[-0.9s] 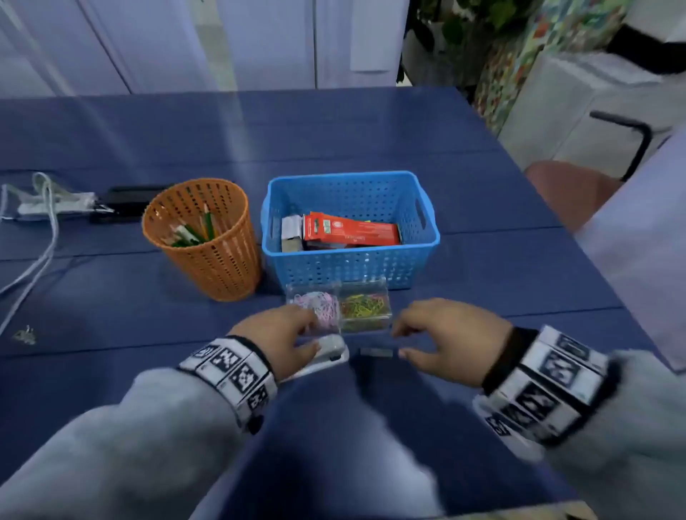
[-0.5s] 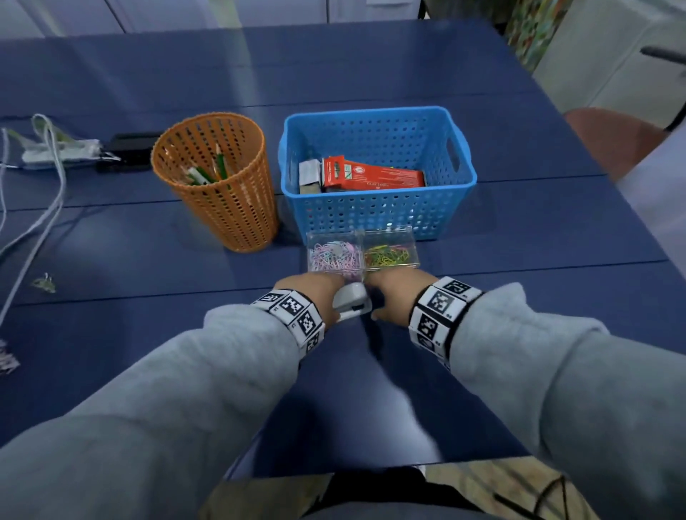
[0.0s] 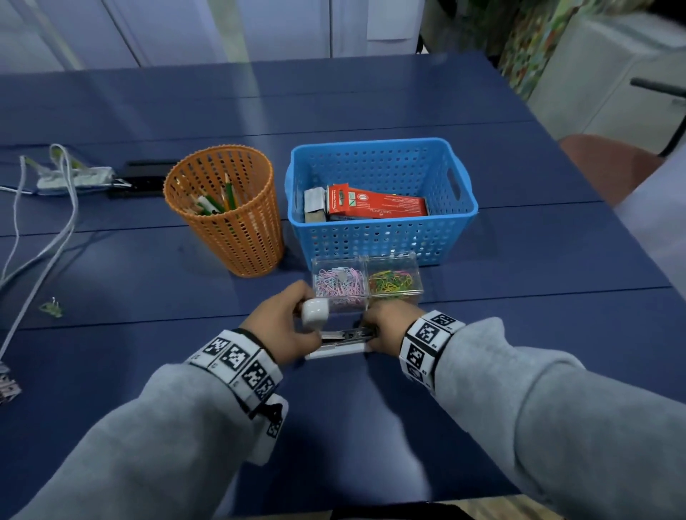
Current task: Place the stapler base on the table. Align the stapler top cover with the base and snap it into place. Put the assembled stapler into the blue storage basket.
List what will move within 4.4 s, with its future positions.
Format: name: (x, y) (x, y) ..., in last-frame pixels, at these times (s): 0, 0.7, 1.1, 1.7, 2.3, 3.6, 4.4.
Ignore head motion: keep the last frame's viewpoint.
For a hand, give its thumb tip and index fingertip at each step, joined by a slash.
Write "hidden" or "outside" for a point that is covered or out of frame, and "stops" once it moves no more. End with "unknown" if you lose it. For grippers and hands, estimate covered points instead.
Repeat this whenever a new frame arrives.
white stapler: (334, 339) (330, 342) (345, 338) (346, 336) (340, 340) (335, 338) (361, 339)
strip of metal staples: (405, 328) (405, 328) (405, 328) (379, 313) (352, 331) hidden hidden
left hand: (320, 336)/(318, 314) (302, 362)/(310, 316) (315, 347)/(327, 327) (318, 345)/(329, 325) (316, 346)/(331, 327) (332, 332)/(325, 312) (343, 357)/(345, 328)
right hand: (365, 348)/(361, 332) (365, 347)/(363, 332) (409, 343)/(409, 313) (392, 324)/(390, 321) (361, 329)/(357, 324) (365, 342)/(371, 328) (360, 354)/(375, 334)

